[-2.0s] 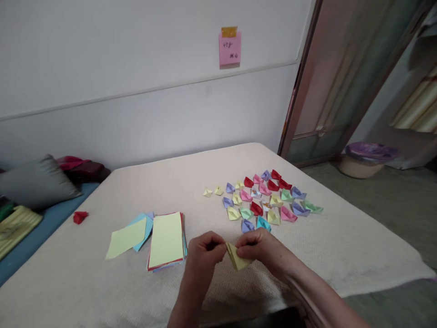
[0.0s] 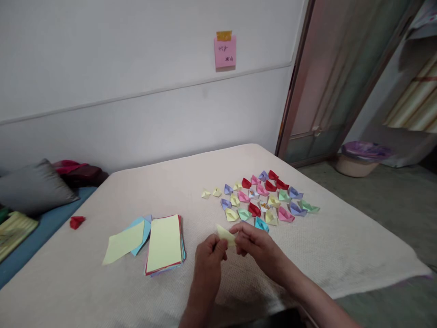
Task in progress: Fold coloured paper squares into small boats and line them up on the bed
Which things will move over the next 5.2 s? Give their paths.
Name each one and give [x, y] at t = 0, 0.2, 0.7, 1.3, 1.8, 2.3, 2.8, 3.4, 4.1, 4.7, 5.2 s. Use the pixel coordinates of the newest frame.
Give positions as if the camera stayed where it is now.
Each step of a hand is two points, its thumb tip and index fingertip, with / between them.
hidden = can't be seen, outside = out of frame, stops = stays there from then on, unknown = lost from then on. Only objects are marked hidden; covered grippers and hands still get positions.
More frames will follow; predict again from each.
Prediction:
yellow folded paper boat: [226, 236] [226, 236] [231, 237] [232, 246] [233, 239] [228, 240] [227, 241] [223, 246] [223, 247] [222, 247] [227, 244]
left hand: [227, 238]/[225, 254] [225, 238]/[226, 249] [230, 241]/[227, 239] [230, 247]/[229, 241] [221, 233]/[228, 232] [232, 244]/[228, 241] [231, 244]/[228, 237] [230, 245]/[226, 238] [230, 245]/[226, 240] [229, 246]/[226, 242] [224, 243]/[223, 244]
right hand: [236, 238]/[232, 237] [238, 240]/[233, 234] [234, 239]/[233, 241] [237, 241]/[233, 225] [239, 235]/[238, 228] [238, 237]/[242, 236] [234, 238]/[241, 241] [233, 241]/[240, 242] [232, 243]/[235, 242] [231, 242]/[236, 246] [233, 238]/[237, 242]

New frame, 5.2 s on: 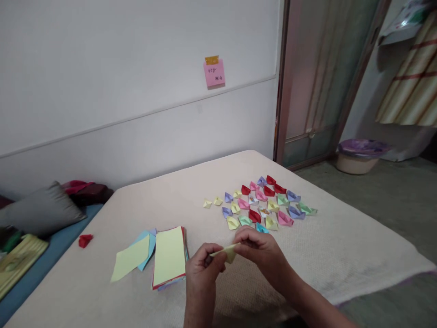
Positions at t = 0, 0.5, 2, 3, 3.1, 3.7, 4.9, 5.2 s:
yellow folded paper boat: [227, 251] [228, 255] [219, 252] [233, 256] [232, 255] [229, 244] stops
left hand: [225, 252]/[224, 252] [229, 254]/[227, 257] [218, 252]/[217, 242] [226, 255]/[224, 239] [226, 254]/[223, 238] [225, 250]/[223, 245] [229, 245]/[234, 253] [226, 247]/[231, 253]
right hand: [233, 245]/[237, 250] [232, 248]/[235, 258] [228, 265]/[223, 261] [240, 249]/[232, 250] [239, 249]/[231, 249] [238, 241]/[238, 244] [233, 241]/[237, 249] [236, 239]/[233, 234]

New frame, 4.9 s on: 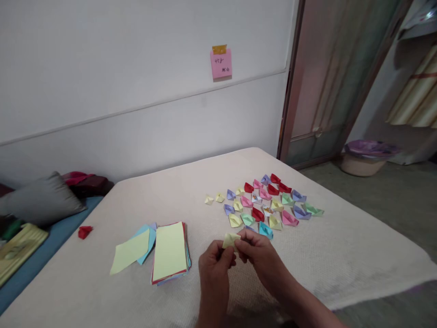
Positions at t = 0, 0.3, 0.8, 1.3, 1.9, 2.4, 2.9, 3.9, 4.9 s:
left hand: [231, 243]/[236, 252] [228, 245]/[234, 252] [235, 250]/[233, 236] [226, 251]/[228, 237] [224, 250]/[227, 236] [224, 249]/[224, 235] [222, 246]/[223, 234] [219, 241]/[215, 225] [224, 243]/[219, 227]
right hand: [236, 239]/[239, 248] [239, 238]/[236, 232] [242, 242]/[235, 237] [239, 252]/[228, 240] [238, 251]/[229, 243] [240, 242]/[234, 238] [245, 239]/[235, 234] [239, 246]/[231, 236] [234, 247]/[229, 249]

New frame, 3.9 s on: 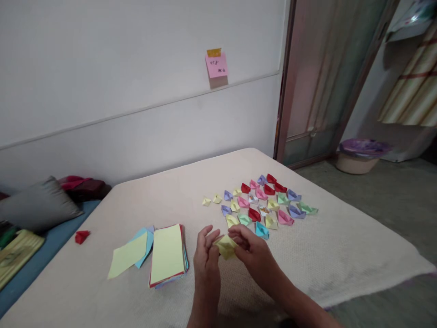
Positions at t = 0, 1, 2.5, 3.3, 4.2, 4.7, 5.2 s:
left hand: [215, 242]/[212, 227] [220, 244]/[216, 228] [212, 234]/[212, 231] [228, 249]/[230, 257] [228, 254]/[230, 262] [227, 251]/[228, 259] [219, 245]/[221, 253]
right hand: [235, 246]/[227, 237] [230, 248]/[226, 250] [238, 244]/[235, 252] [237, 241]/[233, 234] [237, 245]/[233, 237] [239, 246]/[233, 239] [240, 226]/[239, 227]

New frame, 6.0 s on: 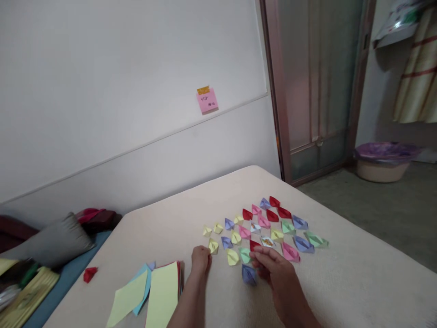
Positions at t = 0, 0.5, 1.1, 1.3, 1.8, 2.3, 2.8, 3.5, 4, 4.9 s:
yellow folded paper boat: [215, 258] [215, 245] stops
pale yellow paper sheet: [163, 296] [163, 296] [163, 296] [163, 296] [163, 287] [155, 287] [146, 290] [168, 288] [200, 296] [205, 291]
pale yellow paper sheet: hidden hidden hidden hidden hidden hidden [130, 297] [142, 310] stops
right hand: [255, 252]/[254, 251] [253, 253]/[252, 251] [240, 269]/[239, 269] [235, 274]/[235, 275] [230, 283]/[230, 285] [229, 289]/[229, 290] [226, 293]/[226, 294] [225, 300]/[223, 299] unknown

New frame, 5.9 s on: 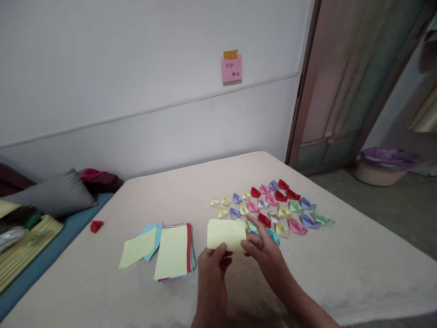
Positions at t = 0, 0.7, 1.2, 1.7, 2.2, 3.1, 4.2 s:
pale yellow paper sheet: [227, 235] [229, 236] [232, 238] [235, 238] [236, 248] [242, 254] [236, 238]
left hand: [225, 243]/[226, 244] [229, 245]/[232, 247] [240, 250]/[243, 254] [226, 244]/[229, 250] [227, 245]/[227, 253] [234, 253]/[229, 242] [224, 244]/[226, 245]
right hand: [244, 240]/[246, 217] [243, 244]/[243, 247] [244, 240]/[250, 243] [239, 255]/[234, 234] [241, 250]/[235, 233] [246, 249]/[239, 241] [249, 228]/[244, 227]

